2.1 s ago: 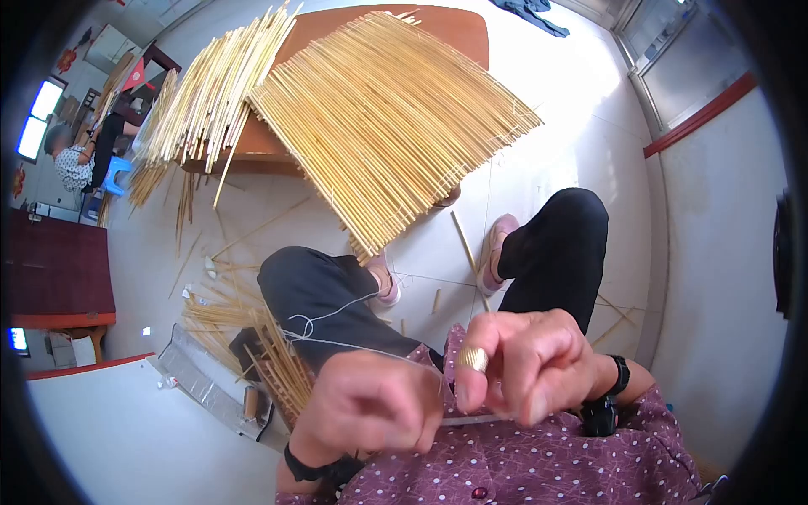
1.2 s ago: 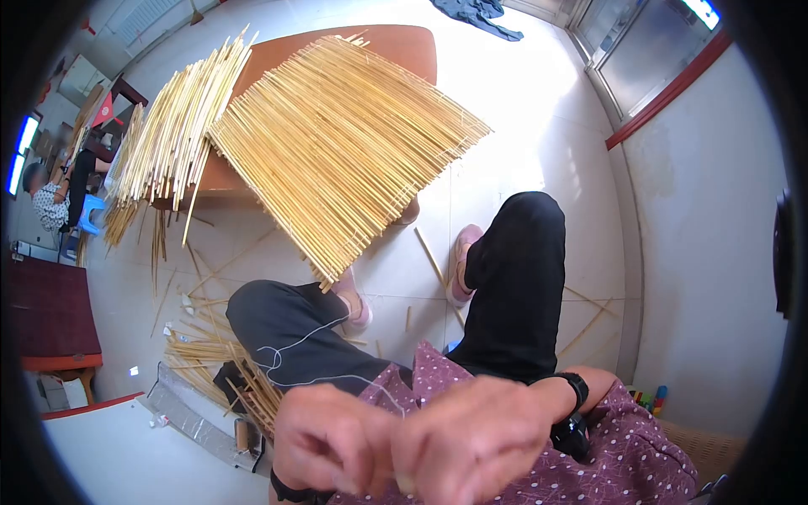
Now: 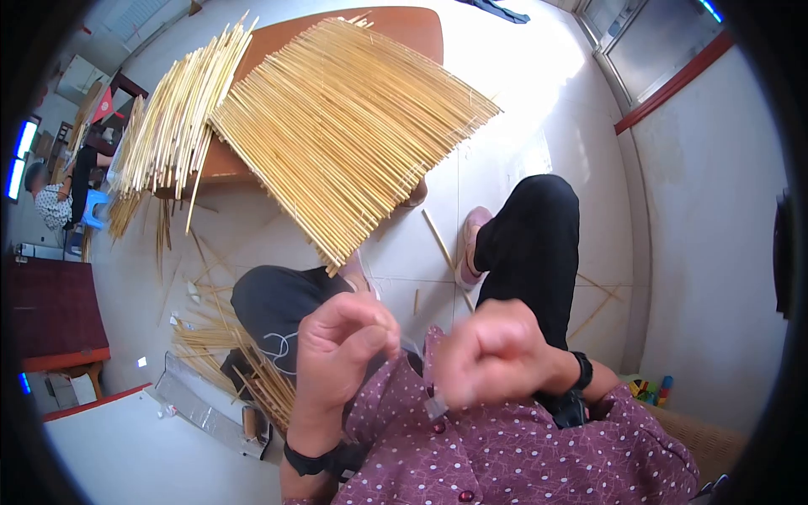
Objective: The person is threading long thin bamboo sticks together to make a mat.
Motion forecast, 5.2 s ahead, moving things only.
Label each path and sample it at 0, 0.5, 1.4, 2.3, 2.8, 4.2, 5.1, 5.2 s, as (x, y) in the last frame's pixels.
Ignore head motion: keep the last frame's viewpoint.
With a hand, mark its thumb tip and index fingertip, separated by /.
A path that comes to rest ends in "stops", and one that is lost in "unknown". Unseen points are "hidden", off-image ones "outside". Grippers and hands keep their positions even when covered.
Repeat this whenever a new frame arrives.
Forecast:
metal sewing needle: hidden hidden hidden (295, 77) (345, 69) (387, 87) (397, 88) (396, 91)
thin white thread: (285, 343) (368, 322) (400, 173) (359, 144) (333, 149) (344, 174) stops
left hand: (386, 330)/(377, 329) (349, 322)/(370, 326) (452, 192)/(453, 198) (283, 68)/(290, 63) (346, 73)/(350, 75) (380, 91)/(382, 89) (400, 93)/(399, 93) (397, 95)/(399, 94)
right hand: (448, 393)/(453, 392) (525, 431)/(484, 419) (460, 99)/(471, 126) (415, 134)/(424, 153) (400, 89)/(400, 93) (407, 73)/(403, 83) (408, 89)/(411, 85) (407, 91)/(409, 84)

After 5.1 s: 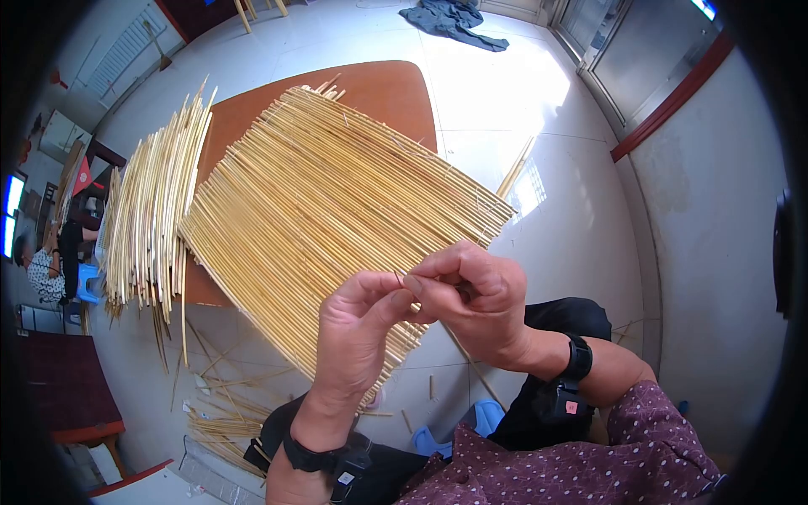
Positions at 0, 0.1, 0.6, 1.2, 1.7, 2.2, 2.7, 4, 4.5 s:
metal sewing needle: (399, 279) (398, 281) (400, 280) (401, 278) (380, 270) (381, 267) (396, 273) (407, 278) (406, 279)
left hand: (405, 293)/(403, 284) (401, 291)/(402, 283) (401, 296)/(405, 283) (405, 293)/(408, 283) (387, 283)/(384, 274) (388, 278)/(380, 274) (403, 284)/(406, 280) (414, 293)/(419, 282) (413, 292)/(419, 284)
right hand: (416, 283)/(419, 277) (416, 290)/(417, 282) (414, 290)/(418, 280) (417, 282)/(420, 276) (402, 280)/(404, 289) (400, 279)/(402, 287) (416, 271)/(419, 271) (418, 280)/(427, 280) (419, 271)/(423, 272)

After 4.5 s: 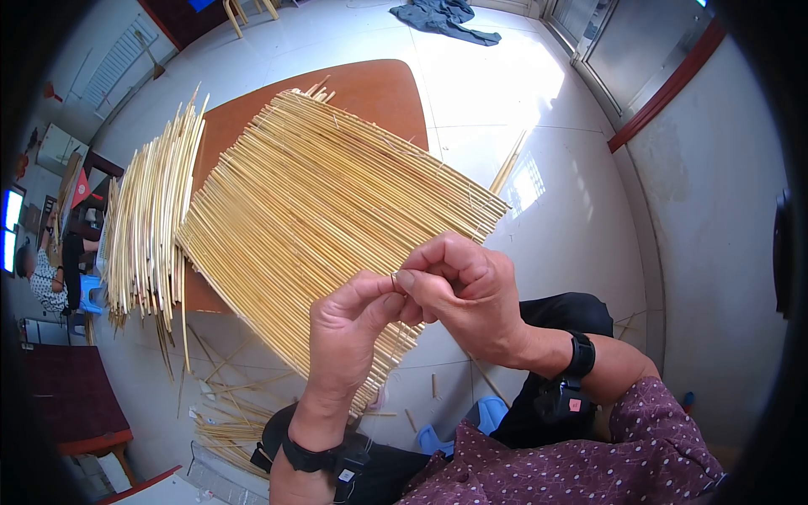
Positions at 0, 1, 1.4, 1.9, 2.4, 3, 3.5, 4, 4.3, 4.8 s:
metal sewing needle: (394, 283) (379, 431) (375, 413) hidden hidden (320, 275) (366, 299) (361, 296) (355, 293) (371, 284)
thin white thread: hidden (437, 438) (442, 442) (450, 434) (444, 402) (409, 404) (354, 446) (346, 450) stops
left hand: (401, 296)/(407, 287) (396, 469)/(406, 471) (398, 452)/(404, 453) (411, 445)/(414, 446) (397, 403)/(404, 397) (337, 294)/(338, 288) (360, 323)/(360, 277) (369, 318)/(362, 297) (364, 309)/(363, 300) (372, 300)/(378, 292)
right hand: (405, 274)/(409, 276) (527, 494)/(509, 496) (524, 503)/(517, 494) (539, 492)/(542, 495) (534, 486)/(530, 487) (487, 452)/(485, 451) (394, 315)/(394, 311) (384, 308)/(387, 302) (380, 311)/(385, 304) (385, 289)/(392, 289)

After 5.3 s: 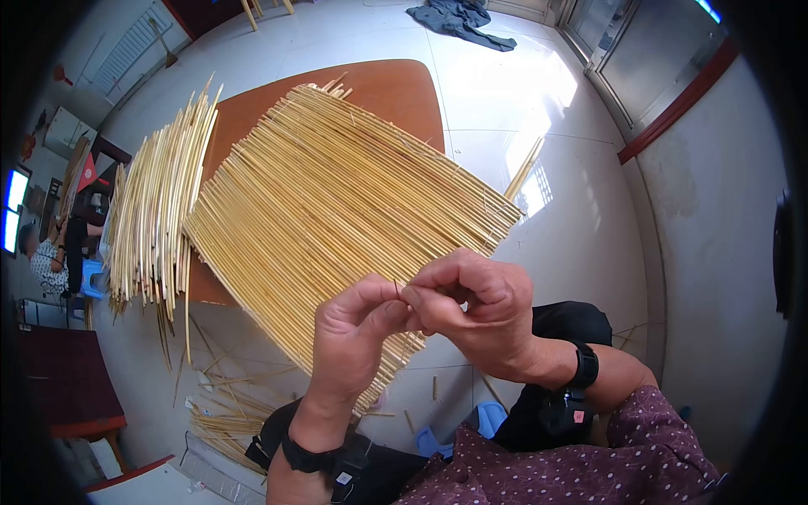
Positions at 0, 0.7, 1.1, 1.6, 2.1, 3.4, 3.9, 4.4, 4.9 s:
metal sewing needle: (398, 289) (399, 291) (399, 292) (399, 294) (398, 295) hidden hidden hidden (295, 261)
thin white thread: (371, 454) (370, 453) (371, 452) (370, 452) (370, 452) (364, 449) (427, 423) (424, 422) (389, 428)
right hand: (413, 295)/(421, 293) (412, 297)/(420, 296) (411, 297)/(420, 296) (411, 296)/(420, 297) (411, 299)/(419, 297) (412, 313)/(413, 315) outside outside outside

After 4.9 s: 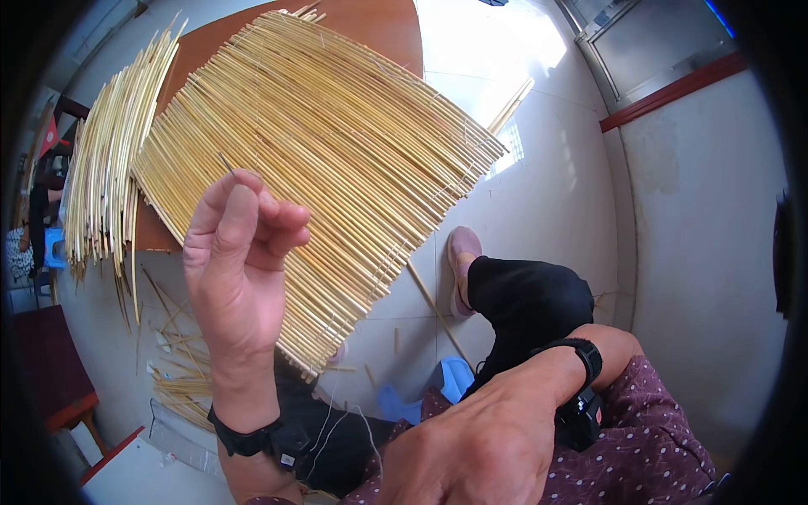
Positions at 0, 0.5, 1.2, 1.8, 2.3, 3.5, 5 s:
metal sewing needle: (229, 167) (225, 168) (222, 159) (217, 162) hidden (314, 211) (333, 217)
thin white thread: (355, 408) (345, 401) (336, 395) (327, 388) (317, 386) (294, 438) (303, 439)
left hand: (233, 197)/(253, 178) (233, 196)/(249, 173) (228, 191)/(243, 166) (215, 193)/(240, 168) unknown
right hand: outside outside outside outside outside (339, 222)/(336, 235) (349, 223)/(368, 226)

